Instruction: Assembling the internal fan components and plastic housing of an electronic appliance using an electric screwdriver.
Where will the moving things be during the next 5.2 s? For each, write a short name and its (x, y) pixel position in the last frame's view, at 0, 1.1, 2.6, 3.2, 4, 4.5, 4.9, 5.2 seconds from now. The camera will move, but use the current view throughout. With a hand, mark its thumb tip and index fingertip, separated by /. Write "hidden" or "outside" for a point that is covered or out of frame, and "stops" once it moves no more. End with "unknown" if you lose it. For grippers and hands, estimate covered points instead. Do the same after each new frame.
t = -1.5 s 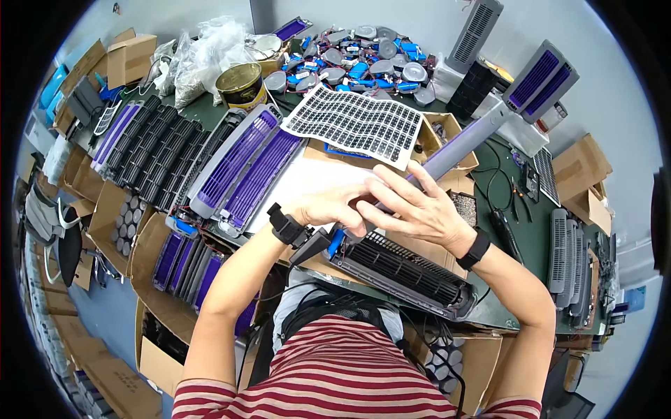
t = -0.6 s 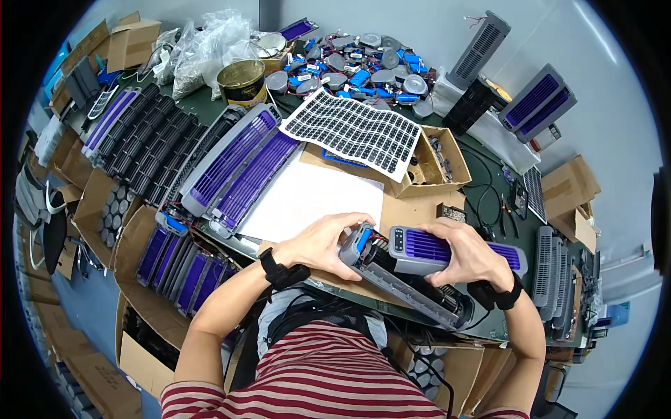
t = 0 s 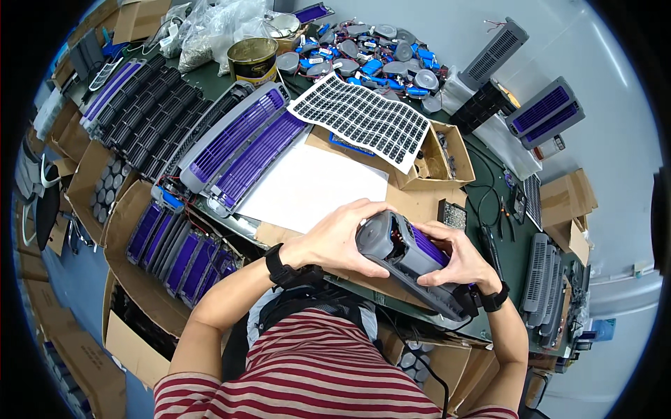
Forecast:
gray fan cover with purple grille: (431, 250) (425, 252) (373, 267) (203, 197) (211, 172) (224, 152) (224, 147) (225, 144)
gray vented fan housing with rotor: (409, 272) (409, 275) (373, 234) (207, 165) (217, 140) (228, 123) (210, 169) (212, 167)
white charging cable: (284, 87) (284, 87) (284, 87) (284, 87) (309, 92) (299, 92) stops
left hand: (383, 275)/(395, 213) (383, 277)/(399, 200) (337, 237)/(338, 193) (229, 204)/(208, 162) (243, 173)/(220, 153) (253, 151)/(227, 140) (267, 147)/(249, 142) (269, 145)/(251, 139)
right hand: (420, 285)/(410, 226) (405, 284)/(413, 219) (408, 296)/(420, 247) (296, 173)/(293, 168) (331, 125)/(327, 125) (308, 137)/(311, 135) (314, 140)/(315, 138) (316, 137)/(317, 135)

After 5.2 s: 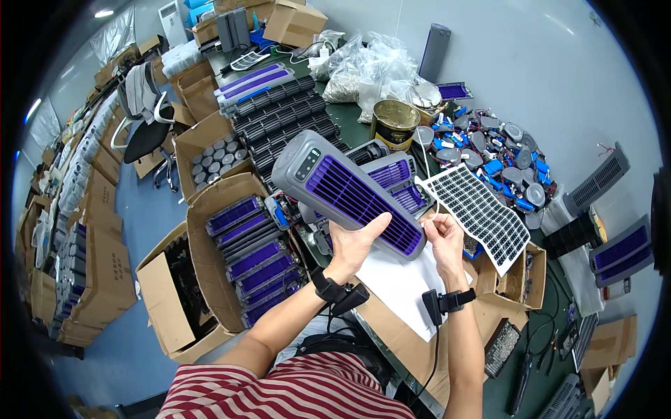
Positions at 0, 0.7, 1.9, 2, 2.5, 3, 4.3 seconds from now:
gray fan cover with purple grille: (350, 197) (352, 199) (347, 200) (349, 200) (350, 212) (399, 280) (432, 323)
gray vented fan housing with rotor: (333, 213) (334, 215) (331, 216) (332, 216) (361, 188) (418, 257) (447, 307)
white charging cable: (430, 179) (431, 179) (429, 179) (431, 181) (434, 177) (417, 182) (417, 182)
left hand: (387, 216)/(373, 203) (388, 216)/(376, 206) (385, 217)/(373, 206) (386, 218)/(375, 207) (372, 222)/(353, 197) (421, 317)/(420, 275) (425, 301)/(418, 251)
right hand: (426, 221)/(427, 219) (426, 220)/(427, 219) (426, 220)/(426, 217) (427, 221)/(428, 218) (447, 214)/(453, 210) (465, 330)/(457, 316) (482, 366)/(477, 355)

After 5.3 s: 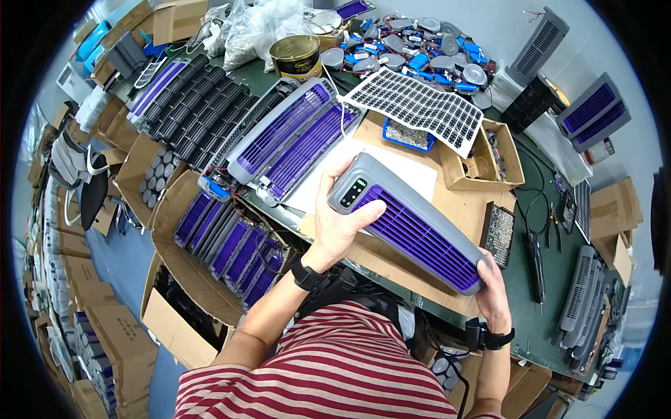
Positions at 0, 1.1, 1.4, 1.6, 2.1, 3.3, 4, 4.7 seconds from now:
gray fan cover with purple grille: (410, 229) (421, 200) (410, 203) stops
gray vented fan housing with rotor: (419, 206) (412, 219) (404, 222) stops
left hand: (384, 206)/(355, 162) (378, 192)/(377, 172) (392, 128)/(391, 127) (397, 129)/(395, 134) (394, 133)/(390, 129) (343, 212)/(342, 207) (351, 189)/(340, 184) (393, 134)/(391, 130)
right hand: (480, 261)/(473, 249) (458, 213)/(462, 190) (421, 140)/(416, 140) (415, 141)/(414, 144) (413, 136)/(411, 135) (368, 171)/(367, 158) (422, 140)/(419, 139) (417, 134)/(416, 135)

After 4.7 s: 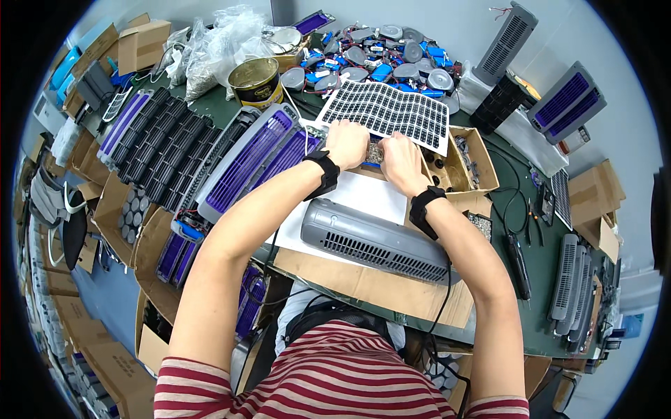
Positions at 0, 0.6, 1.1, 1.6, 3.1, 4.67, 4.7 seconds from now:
left hand: (362, 153)/(360, 148) (361, 147)/(360, 145) (361, 253)/(366, 248) (375, 270)/(376, 264) (355, 133)/(350, 128) (366, 140)/(361, 137) (366, 139)/(360, 135)
right hand: (387, 151)/(386, 152) (436, 212)/(432, 208) (410, 213)/(407, 210) (402, 218)/(400, 209) (420, 157)/(419, 153) (447, 283)/(451, 279) (446, 282)/(451, 279)

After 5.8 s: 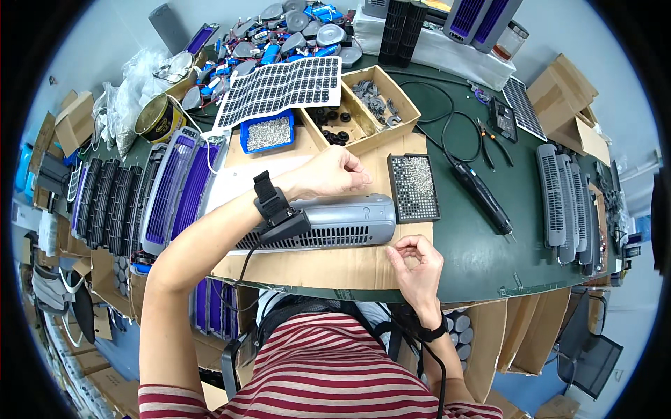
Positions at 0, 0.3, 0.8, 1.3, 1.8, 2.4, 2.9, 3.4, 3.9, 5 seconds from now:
black corded electric screwdriver: (482, 198) (482, 198) (482, 198) (477, 193) (493, 227) (414, 229) (403, 236) (415, 231) (311, 229) (277, 251)
left hand: (368, 183)/(365, 185) (360, 191)/(375, 185) (369, 192)/(391, 184) (350, 198)/(396, 180) (332, 252)/(343, 197) (344, 229)/(366, 191) (348, 224)/(367, 195) (292, 243)/(307, 188) (267, 246)/(285, 198) (275, 247)/(288, 197)
right hand: (391, 249)/(399, 246) (389, 247)/(395, 244) (394, 246)/(402, 244) (473, 201)/(486, 181) (496, 232)/(512, 171) (471, 271)/(416, 181) (453, 282)/(390, 213) (511, 262)/(407, 179) (399, 259)/(307, 187) (309, 276)/(284, 222)

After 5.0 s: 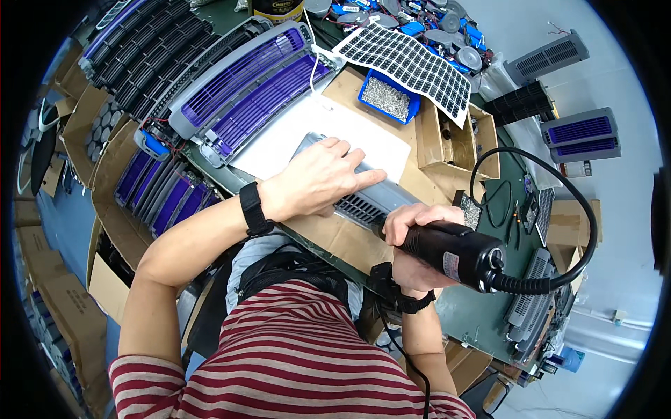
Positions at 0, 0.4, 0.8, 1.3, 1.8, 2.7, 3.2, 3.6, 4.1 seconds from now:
black corded electric screwdriver: (440, 246) (476, 247) (391, 193) (356, 208) (463, 203) (501, 222) (503, 214) (499, 153) (455, 158)
left hand: (329, 205)/(383, 172) (301, 191)/(344, 151) (310, 199)/(352, 159) (311, 201)/(351, 161) (300, 197)/(344, 156) (358, 236)/(404, 201) (357, 240)/(404, 200) (327, 211)/(369, 153) (324, 206)/(353, 169)
right hand: (466, 284)/(420, 211) (536, 317)/(489, 197) (460, 244)/(371, 141) (350, 216)/(316, 171) (526, 252)/(459, 150) (535, 254)/(474, 197) (536, 240)/(484, 187) (549, 184)/(483, 116) (500, 190)/(419, 135)

